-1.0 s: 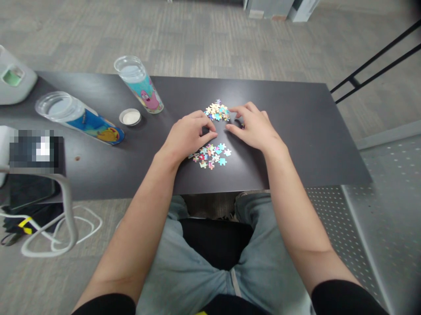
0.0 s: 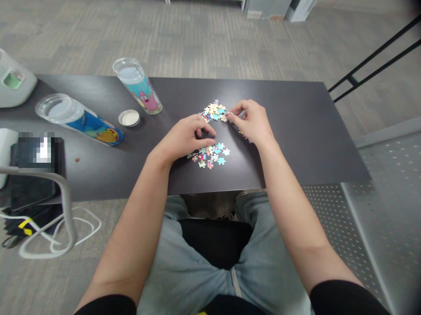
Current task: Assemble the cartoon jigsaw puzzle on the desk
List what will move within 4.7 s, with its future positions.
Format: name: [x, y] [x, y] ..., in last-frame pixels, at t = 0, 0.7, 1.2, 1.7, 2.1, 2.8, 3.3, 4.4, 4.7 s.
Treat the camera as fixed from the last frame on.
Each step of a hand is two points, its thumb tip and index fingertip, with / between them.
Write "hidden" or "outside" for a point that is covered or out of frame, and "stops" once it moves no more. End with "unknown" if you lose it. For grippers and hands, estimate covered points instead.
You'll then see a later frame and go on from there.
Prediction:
pink puzzle piece: [227, 114] [219, 119] [218, 118] [220, 120] [222, 126] [222, 129] [230, 131] hidden hidden
turquoise puzzle piece: hidden [215, 118] [214, 117] [208, 119] [209, 125] [211, 130] [225, 130] hidden hidden
left hand: [213, 144]/[214, 138] [219, 126]/[213, 127] [215, 123]/[209, 126] [207, 119]/[203, 120] [203, 129]/[204, 128] [203, 131]/[203, 127] [217, 130]/[225, 130] [197, 119]/[201, 118] [203, 124]/[206, 121]
right hand: [230, 117]/[229, 117] [210, 120]/[219, 120] [209, 120]/[220, 116] [214, 121]/[223, 118] [223, 126]/[223, 122] [225, 129]/[224, 122] [254, 113]/[255, 114] [224, 124]/[223, 121] [223, 117]/[224, 121]

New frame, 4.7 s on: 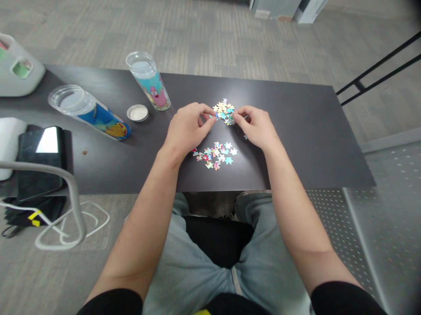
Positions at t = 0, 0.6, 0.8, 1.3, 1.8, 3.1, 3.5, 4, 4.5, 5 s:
magenta puzzle piece: [234, 115] [232, 116] [227, 123] [225, 131] hidden hidden hidden hidden hidden hidden
turquoise puzzle piece: hidden [218, 116] [215, 115] [214, 118] [212, 141] [212, 141] [212, 141] [212, 141] hidden hidden
red and teal puzzle piece: hidden hidden hidden hidden hidden [215, 120] [219, 137] [219, 137] hidden hidden
left hand: [212, 122]/[214, 119] [214, 117]/[213, 121] [210, 116]/[208, 119] [210, 118]/[208, 122] [211, 122]/[202, 126] [209, 125]/[211, 121] [208, 125]/[216, 122] [210, 126]/[212, 120] stops
right hand: [231, 116]/[231, 120] [224, 111]/[230, 121] [222, 118]/[229, 124] [229, 126]/[231, 128] unknown

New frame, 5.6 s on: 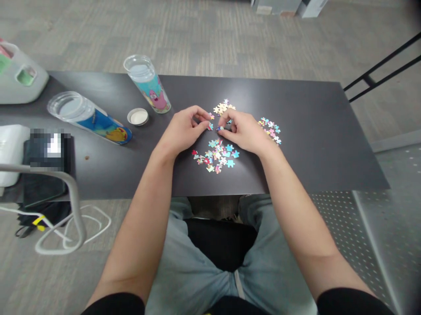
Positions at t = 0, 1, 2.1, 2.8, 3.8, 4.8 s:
red and blue puzzle piece: [210, 126] [201, 142] stops
dark blue and white puzzle piece: [220, 129] [228, 138] [228, 138] [228, 138] hidden hidden
light blue puzzle piece: hidden hidden hidden [232, 122] [228, 139] [228, 139]
left hand: [206, 127]/[208, 122] [205, 129]/[205, 125] [207, 128]/[206, 125] [210, 130]/[210, 130] [216, 130]/[216, 126] [216, 131]/[220, 127]
right hand: [220, 133]/[222, 129] [233, 124]/[231, 120] [229, 129]/[221, 122] [234, 128]/[232, 123] [237, 125]/[235, 120] [232, 128]/[229, 127]

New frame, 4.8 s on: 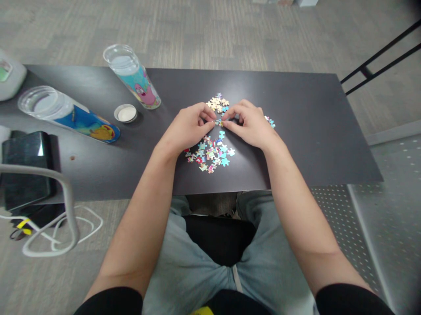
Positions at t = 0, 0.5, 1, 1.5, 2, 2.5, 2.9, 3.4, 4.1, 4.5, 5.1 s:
yellow and blue puzzle piece: [217, 122] [212, 123] [209, 128] hidden hidden hidden hidden hidden hidden hidden hidden
cream patterned puzzle piece: hidden hidden hidden [203, 110] [202, 112] [203, 117] [203, 117] [208, 119] hidden hidden hidden
turquoise puzzle piece: hidden hidden hidden hidden hidden hidden hidden [226, 109] [226, 109] [225, 108] [224, 118]
left hand: [210, 127]/[213, 122] [209, 123]/[209, 119] [205, 123]/[204, 121] [204, 133]/[200, 124] [201, 121]/[204, 113] [199, 121]/[202, 117] [201, 125]/[200, 117] [203, 126]/[208, 120] [205, 115]/[211, 112] [205, 120]/[211, 115] [217, 123]/[224, 116]
right hand: [226, 124]/[223, 123] [224, 127]/[223, 125] [229, 121]/[223, 120] [244, 125]/[243, 114] [229, 125]/[224, 119] [231, 124]/[226, 121] [230, 125]/[226, 123] [238, 116]/[235, 115] [242, 119]/[240, 121] [228, 124]/[221, 114] [228, 126]/[224, 120]

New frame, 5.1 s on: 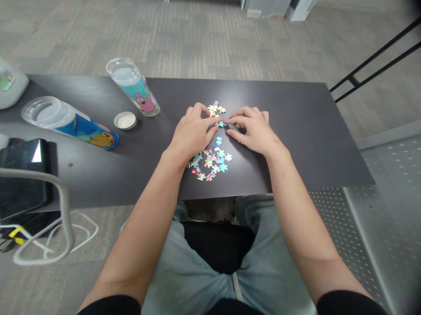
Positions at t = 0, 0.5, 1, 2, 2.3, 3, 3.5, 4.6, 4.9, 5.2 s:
turquoise puzzle piece: [222, 124] [222, 131] [223, 134] [221, 141] hidden hidden hidden hidden hidden hidden
left hand: [215, 130]/[221, 123] [213, 131]/[216, 129] [213, 134]/[216, 132] [209, 131]/[212, 122] [209, 131]/[211, 128] [205, 132]/[207, 129] [208, 111]/[205, 107] [221, 143]/[218, 140] [221, 118]/[213, 115] [218, 133]/[214, 117]
right hand: [226, 132]/[222, 127] [226, 133]/[223, 130] [229, 129]/[224, 129] [221, 139]/[221, 134] [228, 131]/[227, 126] [220, 114]/[223, 114] [221, 113]/[222, 111] [227, 114]/[227, 110] [235, 117]/[235, 108] [223, 112]/[219, 107]

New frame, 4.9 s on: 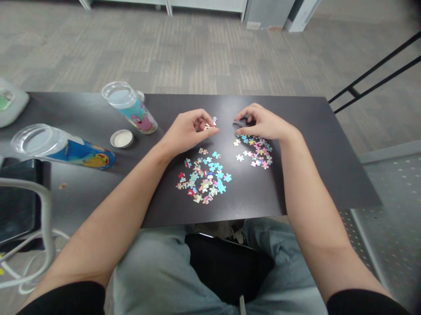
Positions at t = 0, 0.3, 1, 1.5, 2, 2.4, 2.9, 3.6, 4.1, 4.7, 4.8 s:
turquoise puzzle piece: hidden hidden hidden [219, 135] [212, 145] stops
left hand: [220, 136]/[212, 132] [217, 150]/[213, 133] [209, 132]/[207, 129] [210, 131]/[208, 126] [206, 135]/[204, 131] [199, 126]/[199, 125] [213, 139]/[203, 133] [205, 125]/[201, 123] [202, 122]/[198, 120] [197, 127]/[197, 123] [195, 127]/[196, 123]
right hand: [235, 132]/[234, 122] [222, 126]/[219, 121] [215, 133]/[214, 131] [220, 134]/[222, 133] [215, 133]/[214, 131] [216, 133]/[215, 131] [217, 133]/[218, 129] [215, 144]/[215, 138] [217, 135]/[223, 129] [224, 127]/[222, 121] [222, 128]/[217, 122]

